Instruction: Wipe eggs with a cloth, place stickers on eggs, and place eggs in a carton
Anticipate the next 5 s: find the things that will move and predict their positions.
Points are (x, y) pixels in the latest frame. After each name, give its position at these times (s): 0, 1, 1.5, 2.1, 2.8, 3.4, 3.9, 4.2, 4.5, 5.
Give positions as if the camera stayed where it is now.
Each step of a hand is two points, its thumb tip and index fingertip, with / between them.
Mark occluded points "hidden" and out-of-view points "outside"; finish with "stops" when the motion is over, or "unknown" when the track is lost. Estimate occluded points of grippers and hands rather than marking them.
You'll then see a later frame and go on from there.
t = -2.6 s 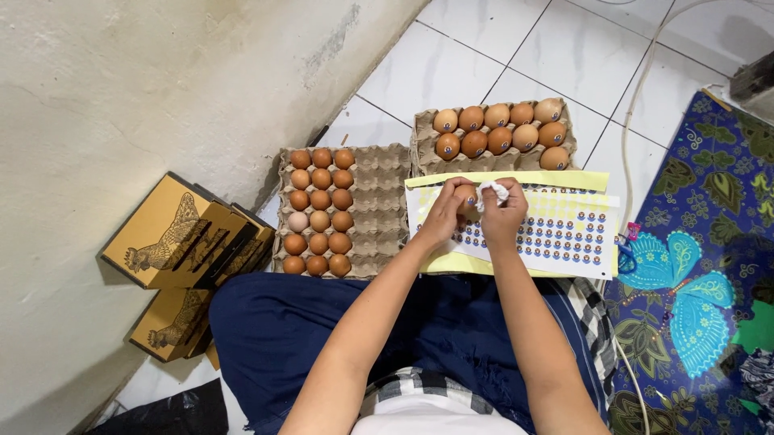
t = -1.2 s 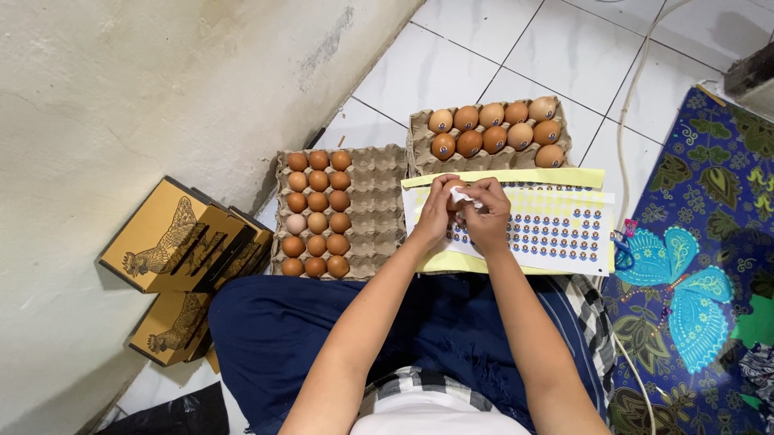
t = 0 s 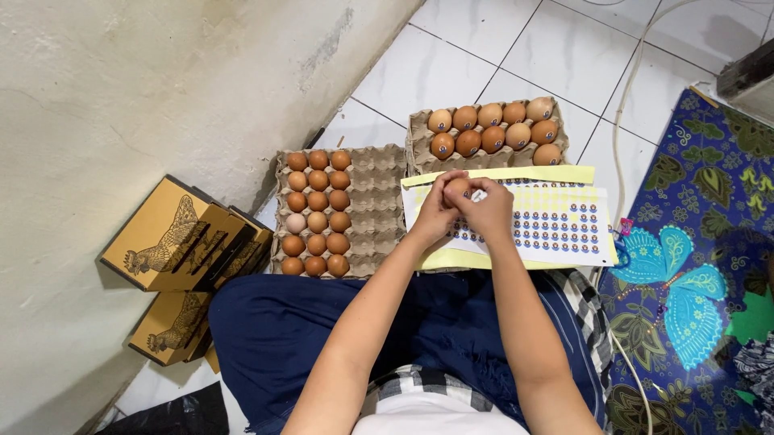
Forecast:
brown egg: (457, 190) (521, 159) stops
small white cloth: (478, 196) hidden hidden hidden hidden (568, 165) (523, 187) (498, 199) (475, 211) hidden
left hand: (469, 211)/(465, 172) (479, 211)/(474, 186) (479, 208)/(474, 187) (478, 209)/(473, 188) (459, 210)/(473, 187) (473, 185)/(457, 172) (383, 167)/(413, 145) (381, 172)/(418, 156) (418, 208)/(408, 208) (442, 215)/(438, 208)
right hand: (446, 194)/(463, 185) (508, 164)/(528, 153) (507, 166)/(531, 153) (507, 164)/(532, 153) (509, 162)/(529, 155) (547, 158)/(563, 142) (446, 167)/(431, 152) (464, 169)/(449, 155) (456, 205)/(459, 200) (443, 233)/(444, 220)

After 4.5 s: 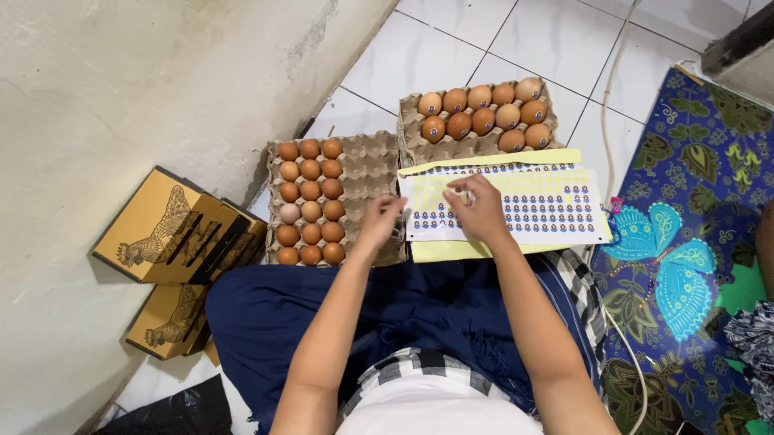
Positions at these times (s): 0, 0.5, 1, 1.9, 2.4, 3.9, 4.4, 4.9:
brown egg: (334, 253) (334, 253) (334, 253) (334, 253) (334, 253) (334, 253) (334, 258) (351, 205)
small white cloth: (466, 197) hidden hidden (455, 223) (448, 224) (466, 200) (469, 201) (459, 207)
white and yellow sticker sheets: (503, 205) (497, 215) (483, 178) (496, 192) stops
left hand: (409, 197)/(399, 197) (433, 202)/(429, 195) (406, 168)/(412, 178) (407, 195)/(379, 175) (444, 212)/(441, 209) (354, 250)/(346, 241) (339, 265)/(338, 248) (345, 201)/(354, 184)
right hand: (446, 192)/(449, 187) (434, 220)/(435, 207) (448, 196)/(423, 194) (466, 189)/(454, 189) (459, 190)/(445, 190) (445, 196)/(447, 195) (447, 194)/(446, 194) (451, 191)/(448, 195)

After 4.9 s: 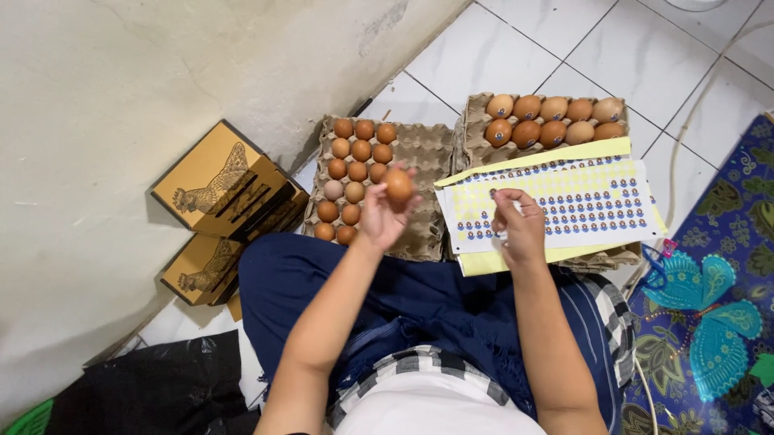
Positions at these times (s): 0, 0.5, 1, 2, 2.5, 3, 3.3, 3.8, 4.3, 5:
brown egg: (398, 186) (443, 207) (486, 227) (487, 199) stops
small white cloth: (505, 210) (493, 215) hidden hidden hidden hidden hidden (517, 219) (513, 219) (520, 217)
left hand: (388, 182)/(400, 167) (473, 204)/(482, 193) (479, 207)/(491, 206) (463, 190)/(481, 180) (479, 203)/(480, 179) (486, 203)/(476, 179) (484, 203)/(473, 180) stops
right hand: (500, 193)/(496, 196) (481, 201)/(478, 209) (496, 183)/(492, 196) (493, 199)/(493, 204) (498, 204)/(489, 202) (497, 206)/(488, 202) (495, 207)/(487, 203) (493, 203)/(491, 205) (487, 204)/(487, 206) (500, 202)/(499, 206)

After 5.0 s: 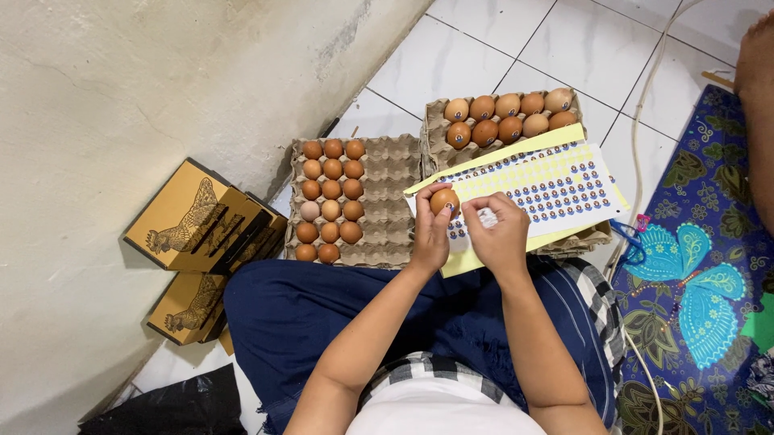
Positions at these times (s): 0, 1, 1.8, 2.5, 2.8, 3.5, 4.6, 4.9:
brown egg: (444, 203) (468, 191) (468, 194) (464, 184) (464, 187) (466, 191) (468, 202) (470, 203)
small white cloth: (487, 217) (500, 215) (503, 211) (483, 186) (478, 188) (479, 190) (484, 195) (486, 193)
left hand: (447, 208)/(444, 188) (467, 201)/(469, 176) (469, 201)/(471, 180) (460, 191)/(471, 171) (461, 192)/(473, 173) (462, 194)/(478, 179) (462, 203)/(480, 189) (464, 203)/(479, 193)
right hand: (466, 205)/(466, 209) (482, 200)/(483, 196) (475, 196)/(479, 195) (480, 190)/(477, 176) (476, 184)/(473, 178) (471, 188)/(473, 180) (472, 191)/(478, 187) (480, 189)/(482, 186)

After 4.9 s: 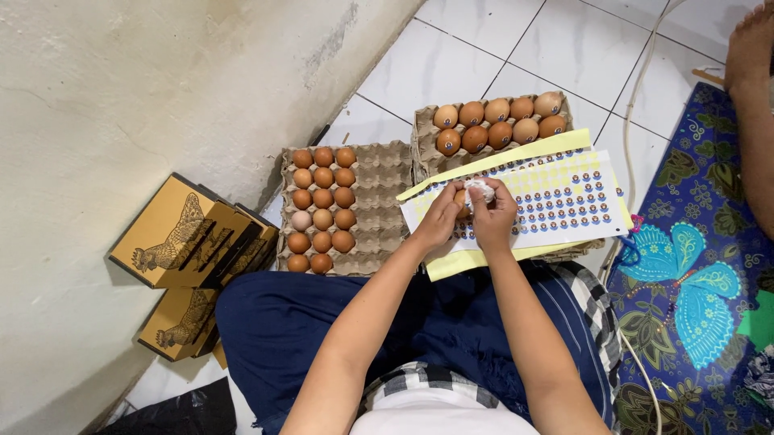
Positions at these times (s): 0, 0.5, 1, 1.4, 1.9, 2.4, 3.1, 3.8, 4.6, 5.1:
small white cloth: (478, 191) (478, 188) (478, 190) (480, 189) (480, 188) (481, 189) (481, 190) (478, 192) (480, 195) (495, 172)
right hand: (471, 187)/(474, 184) (471, 185)/(475, 182) (467, 188)/(473, 185) (468, 186)/(472, 184) (468, 186)/(472, 185) (470, 187)/(472, 185) (467, 186)/(471, 185) (460, 191)/(471, 185) (464, 189)/(468, 186) (491, 161)/(487, 165)

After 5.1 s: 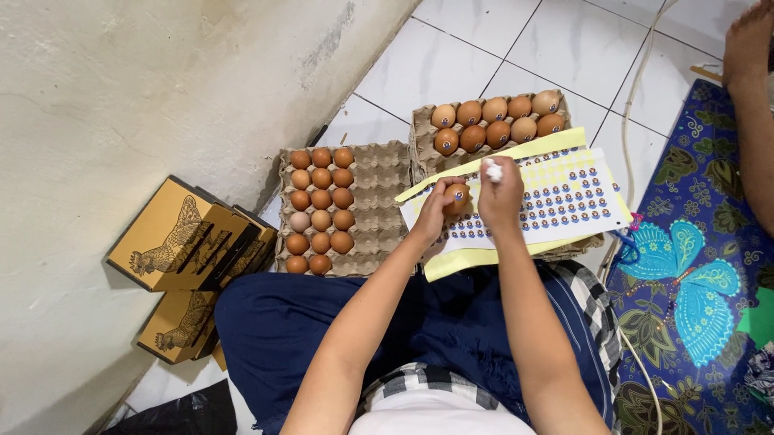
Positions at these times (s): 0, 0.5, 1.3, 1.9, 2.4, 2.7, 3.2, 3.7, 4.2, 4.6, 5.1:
brown egg: (456, 198) (415, 154) (445, 163) stops
small white cloth: (493, 170) (485, 190) (482, 192) (504, 183) (494, 199) (487, 210) hidden hidden hidden hidden (478, 217)
white and yellow sticker sheets: (514, 202) (513, 236) (511, 236) (511, 234) (510, 233) (508, 228) (509, 224) (514, 228) (514, 222) stops
small blue sticker: (458, 196) (416, 152) (444, 165) stops
left hand: (451, 197)/(463, 181) (433, 159)/(412, 139) (458, 177)/(447, 152) (453, 173)/(441, 144) (428, 219)/(415, 226) (435, 217)/(422, 206) (454, 216)/(438, 206) (454, 217)/(446, 217) (451, 208)/(440, 215) (460, 210)/(442, 218) (409, 197)/(398, 187)
right hand: (489, 159)/(485, 163) (479, 190)/(486, 186) (476, 189)/(482, 189) (496, 179)/(494, 175) (474, 194)/(480, 193) (472, 204)/(462, 200) (450, 227)/(452, 218) (453, 226)/(454, 216) (454, 224)/(450, 219) (455, 224)/(451, 222) (454, 214)/(456, 212)

